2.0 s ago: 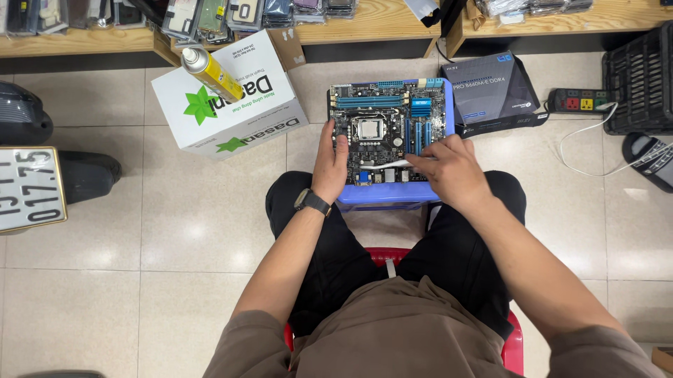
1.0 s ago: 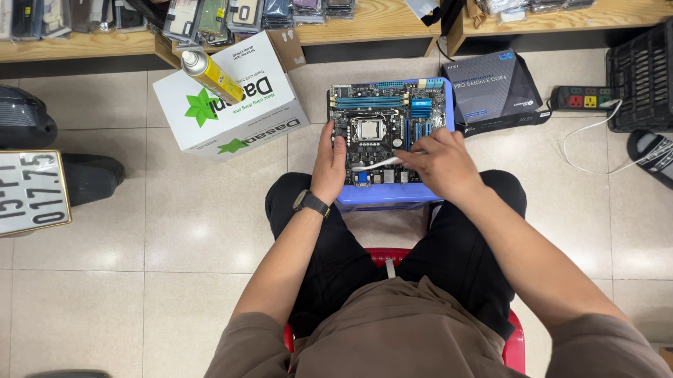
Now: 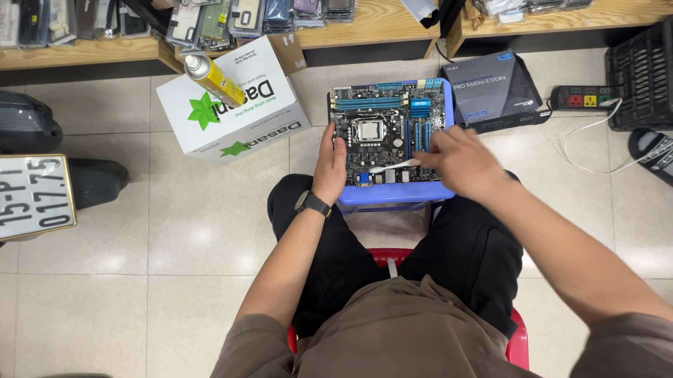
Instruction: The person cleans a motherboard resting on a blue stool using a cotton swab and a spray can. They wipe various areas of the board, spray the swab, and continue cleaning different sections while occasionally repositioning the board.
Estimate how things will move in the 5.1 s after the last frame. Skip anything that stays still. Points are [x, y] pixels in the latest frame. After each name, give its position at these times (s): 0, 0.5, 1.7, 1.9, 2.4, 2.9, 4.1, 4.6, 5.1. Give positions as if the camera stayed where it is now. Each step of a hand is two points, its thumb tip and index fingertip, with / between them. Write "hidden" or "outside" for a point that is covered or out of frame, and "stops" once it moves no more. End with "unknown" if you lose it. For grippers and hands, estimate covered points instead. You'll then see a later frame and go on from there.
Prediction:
white toothbrush: [408, 164] [401, 167] [450, 187] [421, 192] [423, 235] [475, 200] [450, 176] [389, 188] [367, 186]
yellow spray can: [217, 81] [217, 81] [217, 81] [217, 81] [217, 81] [212, 77] [252, 174] [327, 180] [329, 178]
left hand: [338, 136]/[332, 122] [339, 136]/[333, 121] [347, 142]/[331, 129] [354, 146]/[330, 133] [357, 156]/[326, 133] [226, 77]/[176, 59] [261, 142]/[211, 106] [354, 163]/[329, 122] [354, 162]/[331, 130]
right hand: [427, 163]/[419, 160] [420, 172]/[414, 164] [455, 212]/[456, 201] [428, 212]/[423, 191] [427, 259]/[421, 231] [471, 223]/[481, 192] [439, 214]/[453, 176] [388, 205]/[386, 169] [363, 206]/[363, 170]

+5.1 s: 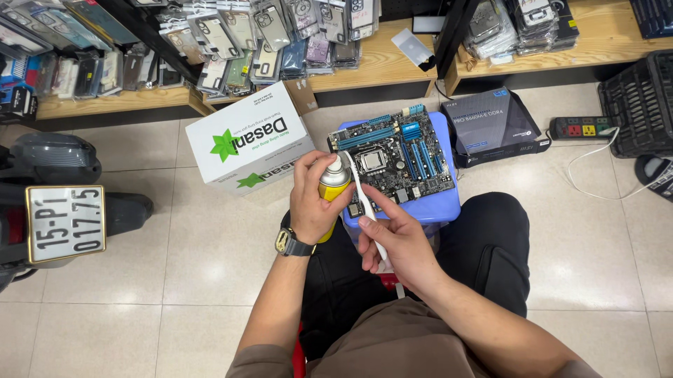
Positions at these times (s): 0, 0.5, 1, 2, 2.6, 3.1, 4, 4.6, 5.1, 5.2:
white toothbrush: [365, 203] [364, 205] [366, 204] [448, 192] [450, 189] [458, 178] [443, 180] [436, 174] [448, 191] [443, 197]
yellow spray can: [330, 194] [330, 196] [328, 197] [242, 128] [251, 118] stops
left hand: [355, 184]/[333, 156] [353, 184]/[332, 158] [352, 184]/[330, 158] [249, 121]/[206, 110] [255, 117]/[216, 100] [354, 144]/[332, 121] [403, 218]/[370, 173] [404, 212]/[391, 179] stops
right hand: [361, 220]/[362, 189] [361, 218]/[359, 188] [365, 218]/[361, 187] [442, 208]/[454, 180] [446, 199]/[454, 178] [454, 186]/[466, 166] [444, 203]/[447, 180] [446, 192]/[436, 176] [454, 215]/[451, 199] [445, 215]/[443, 197]

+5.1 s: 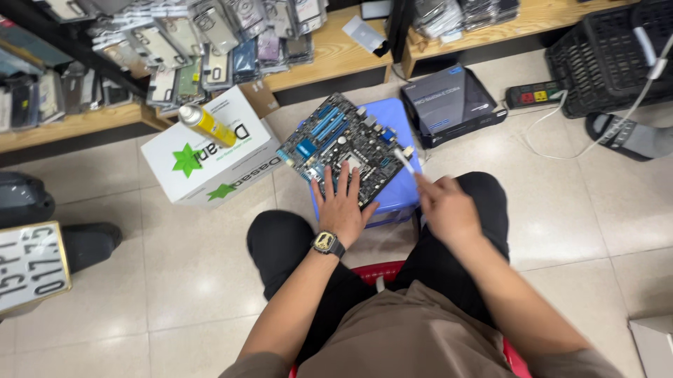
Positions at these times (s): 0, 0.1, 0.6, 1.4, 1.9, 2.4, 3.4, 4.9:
black and blue motherboard: [344, 152] [345, 152] [345, 154] [343, 155] [335, 164] [335, 162] [336, 156] [336, 156]
white toothbrush: [413, 174] [409, 180] [402, 172] [392, 174] [386, 184] [386, 182] stops
left hand: [377, 202]/[356, 170] [376, 205]/[356, 170] [371, 203]/[357, 171] [371, 204]/[356, 172] [364, 215]/[348, 183] [364, 211]/[348, 179] [369, 202]/[350, 174] [369, 203]/[351, 173]
right hand: [422, 197]/[417, 182] [413, 197]/[409, 180] [398, 191]/[400, 175] [387, 196]/[390, 176] [385, 206]/[385, 186] [387, 203]/[385, 184] [385, 198]/[387, 181] [386, 202]/[390, 186]

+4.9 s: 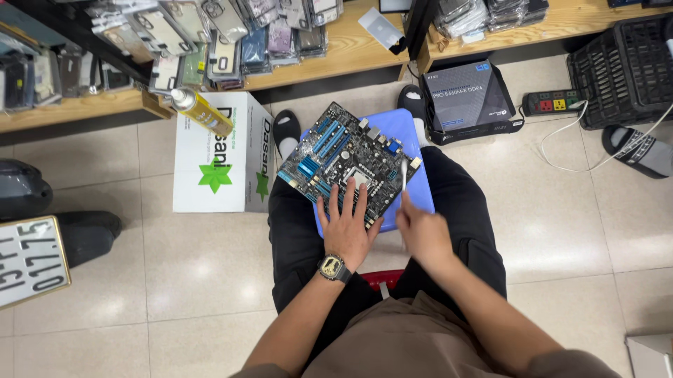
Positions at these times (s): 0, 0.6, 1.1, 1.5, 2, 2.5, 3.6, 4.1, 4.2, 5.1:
white toothbrush: [404, 191] [402, 204] [404, 188] [404, 186] [405, 183] [408, 196] [437, 182] [413, 193] stops
left hand: [381, 216]/[365, 186] [382, 217]/[365, 186] [380, 218]/[364, 187] [381, 216]/[364, 186] [382, 217]/[364, 185] [382, 218]/[365, 186] [351, 225]/[340, 184] [354, 217]/[317, 177] stops
right hand: [399, 215]/[402, 198] [399, 229]/[402, 210] [401, 211]/[404, 192] [401, 209]/[404, 190] [398, 206]/[403, 187] [404, 219]/[405, 198] [454, 182]/[443, 179] [423, 194]/[421, 185] [418, 195]/[421, 188] [424, 192]/[424, 189]

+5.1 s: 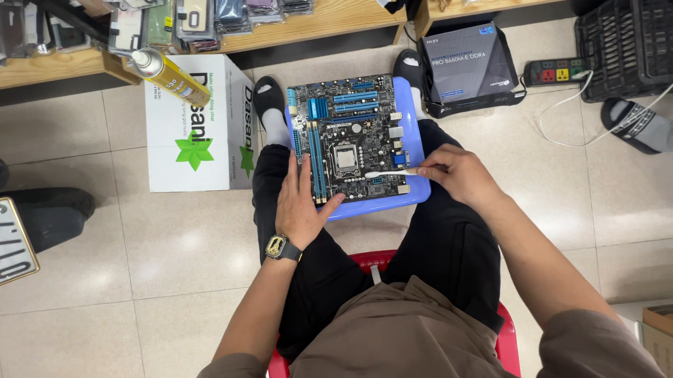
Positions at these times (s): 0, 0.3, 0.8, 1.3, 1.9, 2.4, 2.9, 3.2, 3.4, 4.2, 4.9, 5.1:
white toothbrush: [407, 171] [407, 173] [397, 198] [390, 199] [389, 202] [404, 201] [396, 206] [414, 190] [416, 176] [374, 187] [395, 207] [388, 205]
left hand: [345, 194]/[305, 153] [351, 203]/[305, 153] [355, 206]/[306, 163] [355, 206]/[309, 167] [355, 205]/[310, 169] [355, 204]/[309, 167] [353, 205]/[310, 168] [341, 201]/[299, 161] [337, 198]/[298, 163] [338, 198]/[299, 163] [349, 204]/[310, 174] [353, 205]/[312, 176]
right hand: [421, 171]/[420, 168] [420, 175]/[423, 168] [410, 231]/[406, 204] [401, 229]/[393, 202] [397, 234]/[389, 206] [407, 237]/[405, 206] [413, 237]/[401, 216] [457, 204]/[426, 194] [467, 188]/[427, 175] [407, 193]/[380, 187] [412, 229]/[407, 208] [402, 233]/[394, 210]

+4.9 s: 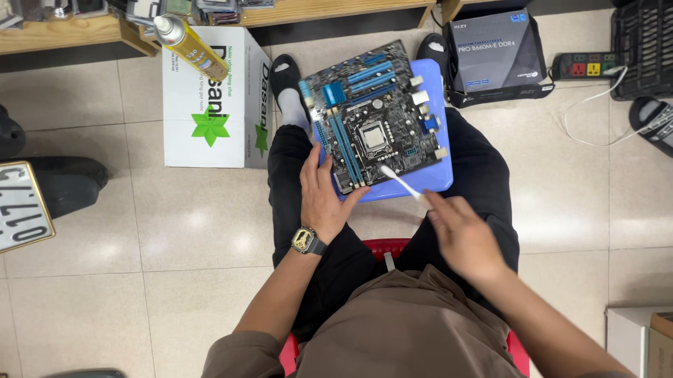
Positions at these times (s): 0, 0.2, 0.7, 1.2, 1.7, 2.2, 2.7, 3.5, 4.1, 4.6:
white toothbrush: [415, 194] [408, 192] [395, 195] [407, 188] [407, 183] [411, 179] stops
left hand: [368, 188]/[331, 155] [373, 190]/[333, 157] [364, 143]/[377, 137] [364, 150]/[371, 153] [357, 142]/[367, 143] [347, 129]/[347, 125] [356, 149]/[355, 139] [361, 146]/[374, 149] [328, 78]/[328, 74] [355, 85]/[355, 78]
right hand: [431, 218]/[427, 196] [421, 221]/[414, 198] [408, 220]/[400, 197] [419, 211]/[414, 189] [417, 207]/[414, 185] [421, 203]/[422, 178] stops

